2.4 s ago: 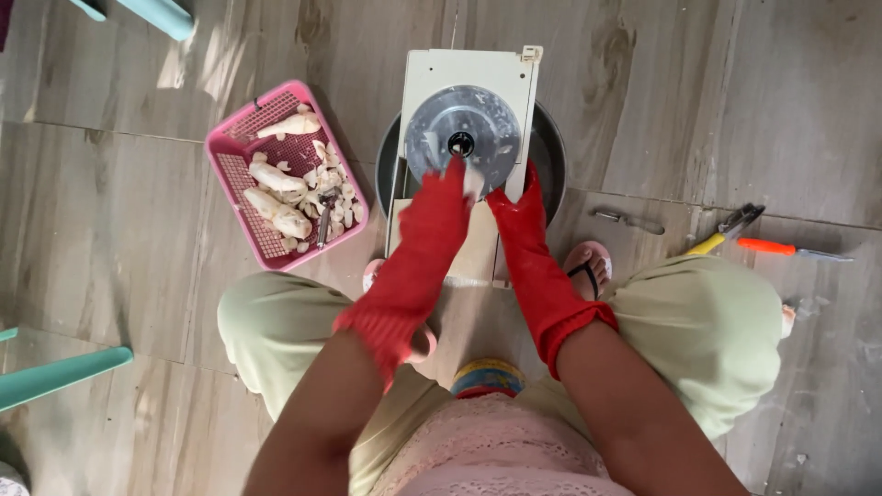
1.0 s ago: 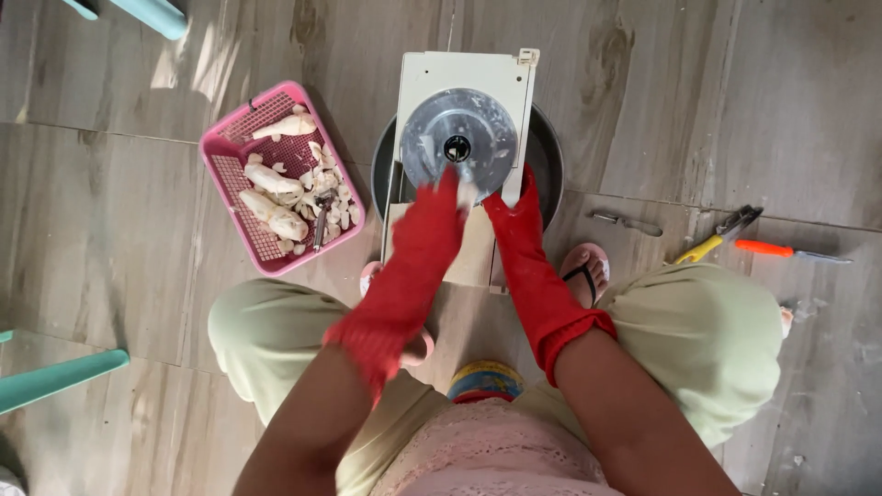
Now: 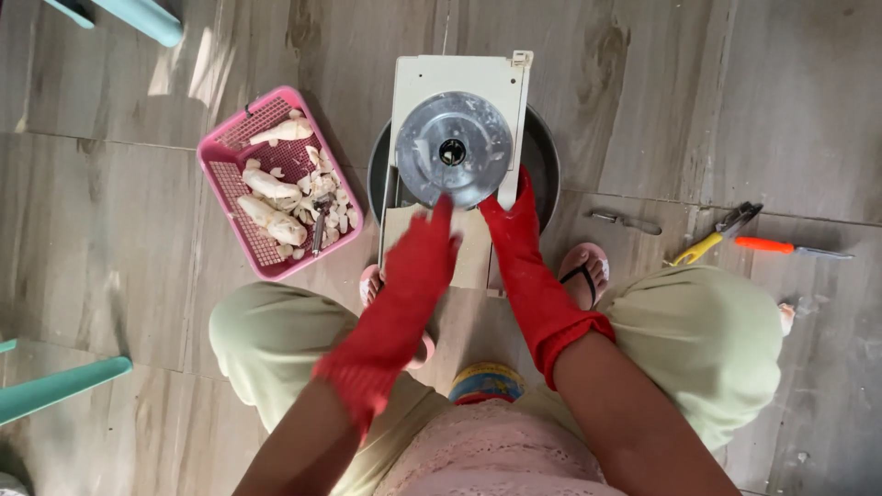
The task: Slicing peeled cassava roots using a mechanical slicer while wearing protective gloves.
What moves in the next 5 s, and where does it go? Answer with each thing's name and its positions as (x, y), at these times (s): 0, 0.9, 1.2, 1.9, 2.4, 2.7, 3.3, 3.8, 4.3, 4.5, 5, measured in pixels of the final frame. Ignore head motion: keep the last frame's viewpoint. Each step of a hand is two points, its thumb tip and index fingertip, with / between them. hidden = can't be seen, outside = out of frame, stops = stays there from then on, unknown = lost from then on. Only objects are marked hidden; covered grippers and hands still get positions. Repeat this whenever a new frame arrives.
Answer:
peeled white cassava piece: hidden (460, 207) (470, 175) (452, 248) (454, 253) (468, 172) (456, 242) (456, 248) (463, 176) (463, 188) (456, 224)
left hand: (460, 233)/(447, 195) (459, 221)/(446, 183) (465, 196)/(453, 155) (452, 237)/(447, 198) (454, 243)/(446, 204) (464, 190)/(452, 151) (457, 234)/(447, 195) (457, 238)/(447, 200) (462, 184)/(461, 150) (458, 198)/(448, 185) (455, 230)/(436, 223)

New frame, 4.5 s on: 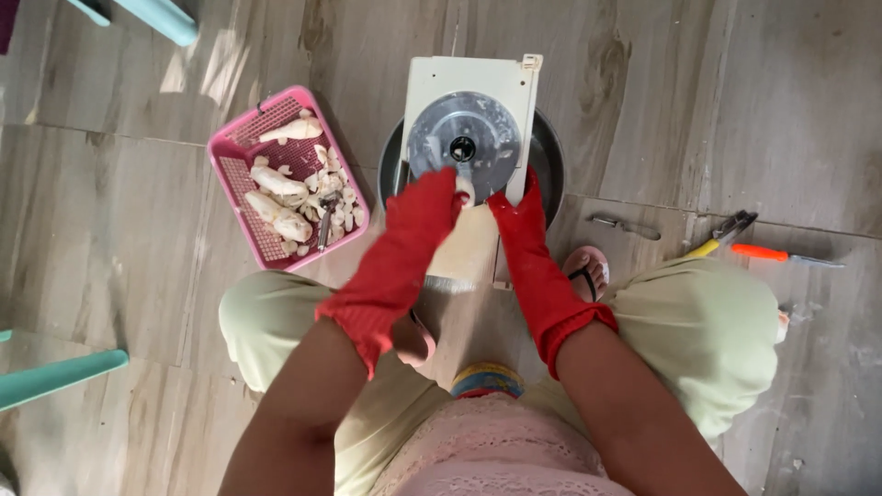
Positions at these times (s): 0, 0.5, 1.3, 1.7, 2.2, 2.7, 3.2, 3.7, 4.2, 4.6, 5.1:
peeled white cassava piece: (464, 190) (457, 224) (465, 201) (461, 216) (461, 201) (470, 187) (472, 181) stops
left hand: (460, 199)/(451, 187) (456, 229)/(438, 222) (453, 227)/(456, 200) (455, 223)/(449, 227) (452, 227)/(457, 206) (451, 208)/(458, 188) (456, 195)/(459, 182) (461, 190)/(460, 193) (461, 191)/(459, 175) (464, 193)/(462, 187) (462, 196)/(462, 186)

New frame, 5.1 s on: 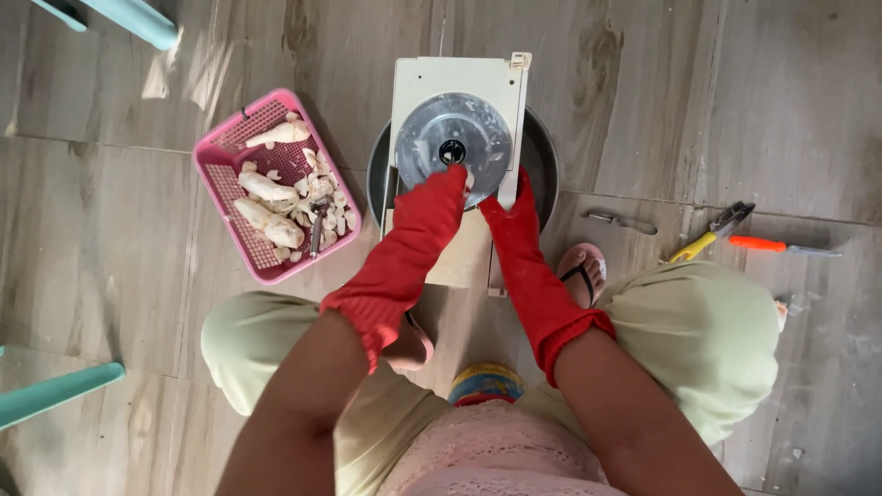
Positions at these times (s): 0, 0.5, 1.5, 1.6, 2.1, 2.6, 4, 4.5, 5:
peeled white cassava piece: (467, 179) (464, 187) (463, 237) (458, 247) (454, 194) (461, 220) (465, 206) (468, 198) (467, 192)
left hand: (458, 201)/(457, 190) (459, 202)/(453, 193) (470, 219)/(456, 230) (455, 241)/(449, 230) (441, 196)/(451, 181) (461, 218)/(463, 190) (471, 216)/(474, 180) (473, 201)/(477, 167) (470, 199)/(472, 165)

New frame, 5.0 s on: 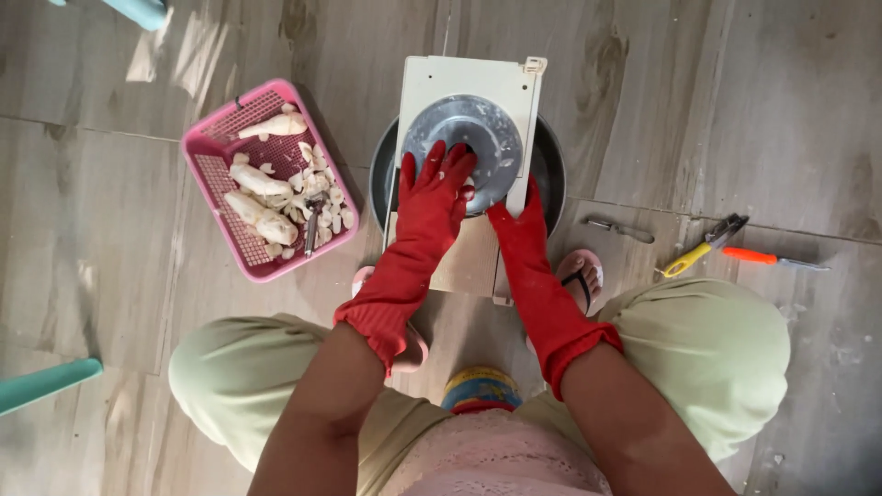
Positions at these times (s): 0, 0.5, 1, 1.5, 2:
peeled white cassava piece: (467, 190) (462, 205) (463, 239) hidden hidden
left hand: (470, 198)/(473, 162) (467, 212)/(470, 174) (467, 228)/(472, 195) (470, 237)/(477, 204) (470, 222)/(477, 192)

